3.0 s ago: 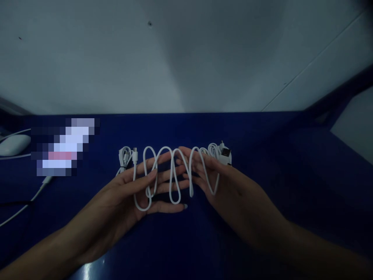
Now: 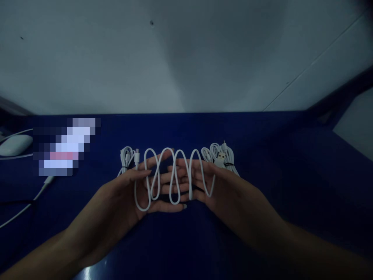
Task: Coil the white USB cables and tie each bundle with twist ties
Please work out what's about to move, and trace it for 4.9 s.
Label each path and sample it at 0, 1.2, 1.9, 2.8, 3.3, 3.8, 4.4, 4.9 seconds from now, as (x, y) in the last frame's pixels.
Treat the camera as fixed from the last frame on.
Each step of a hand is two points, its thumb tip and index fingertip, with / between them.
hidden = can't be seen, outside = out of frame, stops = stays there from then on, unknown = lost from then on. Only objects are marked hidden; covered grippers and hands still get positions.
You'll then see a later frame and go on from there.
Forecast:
white USB cable: (175, 176) (176, 177) (177, 179) (178, 182) (178, 185) (179, 185) (179, 183) (179, 181)
right hand: (205, 157)/(174, 160) (208, 158)/(177, 162) (209, 154)/(176, 161) (207, 155)/(178, 167) (207, 154)/(175, 168) (208, 155)/(178, 168) (207, 155)/(180, 164) (208, 157)/(179, 164)

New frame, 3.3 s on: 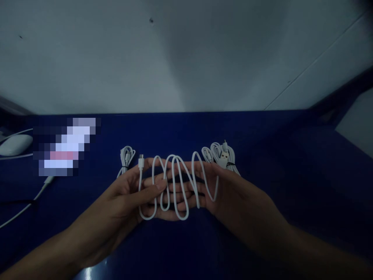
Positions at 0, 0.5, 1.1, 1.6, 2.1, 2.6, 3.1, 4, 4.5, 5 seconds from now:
white USB cable: (179, 185) (180, 185) (180, 183) (179, 181) stops
left hand: (167, 186)/(171, 163) (175, 180)/(178, 167) (173, 177)/(175, 168) (169, 176)/(173, 158) (167, 181)/(173, 158) (167, 179)/(172, 156) (167, 178)/(169, 156) (168, 182)/(172, 159) (165, 177)/(168, 153) (167, 178)/(164, 149)
right hand: (208, 154)/(176, 168) (209, 155)/(178, 169) (208, 155)/(180, 164) (209, 157)/(180, 164) (210, 156)/(179, 159) (209, 158)/(182, 159) (209, 159)/(183, 158) (211, 164)/(193, 161) (211, 157)/(187, 154) (218, 157)/(200, 150)

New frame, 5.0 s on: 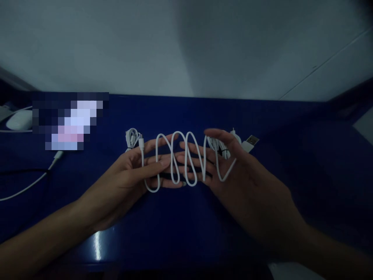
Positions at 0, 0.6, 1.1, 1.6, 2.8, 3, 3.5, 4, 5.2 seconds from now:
left hand: (173, 158)/(170, 131) (174, 159)/(174, 136) (172, 159)/(173, 136) (168, 153)/(172, 137) (163, 146)/(173, 137) (161, 144)/(174, 138) (166, 146)/(176, 139) (164, 149)/(175, 141) (161, 143)/(173, 138)
right hand: (228, 139)/(209, 132) (227, 142)/(202, 152) (232, 145)/(201, 147) (226, 148)/(195, 148) (224, 141)/(200, 132) (224, 138)/(199, 132) (224, 139)/(197, 133) (224, 139)/(197, 133) (230, 137)/(202, 130)

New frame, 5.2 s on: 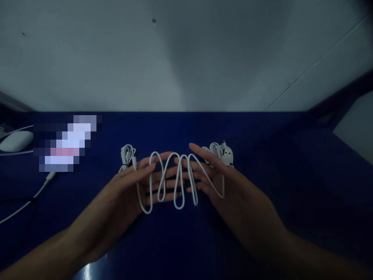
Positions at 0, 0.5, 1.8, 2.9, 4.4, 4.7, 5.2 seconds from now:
white USB cable: (179, 181) (175, 182) (178, 193) (179, 196) (176, 204) stops
left hand: (155, 161)/(167, 154) (140, 152)/(159, 146) (167, 177)/(182, 174) (163, 174)/(180, 173) (175, 190)/(172, 199) (177, 193)/(169, 203) (179, 193)/(171, 202)
right hand: (219, 154)/(193, 147) (203, 160)/(190, 158) (189, 172)/(183, 186) (187, 174)/(185, 190) (182, 182)/(192, 195) (182, 181)/(192, 194) (180, 193)/(194, 196)

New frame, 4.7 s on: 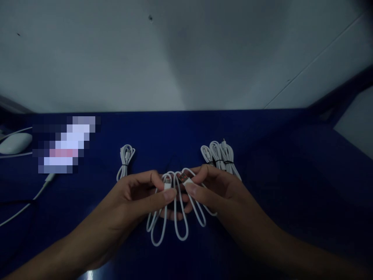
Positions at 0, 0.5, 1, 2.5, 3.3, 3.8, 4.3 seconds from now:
left hand: (177, 194)/(169, 203) (179, 193)/(171, 203) (179, 195)/(172, 203) (178, 196)/(173, 204) (178, 196)/(173, 205) (178, 196)/(173, 205) (177, 189)/(189, 187)
right hand: (182, 182)/(192, 194) (180, 193)/(194, 196) (180, 194)/(193, 197) (179, 187)/(192, 196) (179, 186)/(192, 196) (178, 183)/(185, 191) (181, 178)/(182, 189)

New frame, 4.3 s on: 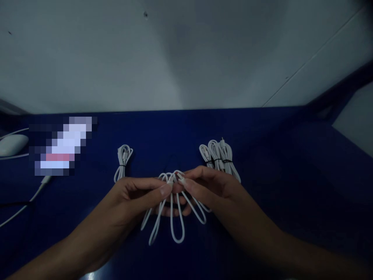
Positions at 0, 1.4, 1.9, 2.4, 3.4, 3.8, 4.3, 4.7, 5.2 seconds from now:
white USB cable: (174, 206) (174, 205) (176, 198) (177, 187) (175, 182) (175, 183) (174, 185) (174, 191) (167, 202)
left hand: (174, 189)/(187, 187) (167, 180)/(182, 185) (165, 176)/(172, 175) (151, 163)/(170, 157) (143, 162)/(159, 161) (143, 158)/(161, 158) (148, 167)/(171, 165) (152, 167)/(181, 165) (156, 174)/(186, 175)
right hand: (179, 178)/(180, 190) (190, 167)/(184, 183) (195, 168)/(181, 182) (206, 153)/(187, 160) (214, 147)/(194, 150) (217, 148)/(196, 148) (208, 153)/(188, 152) (199, 179)/(176, 161) (183, 198)/(171, 161)

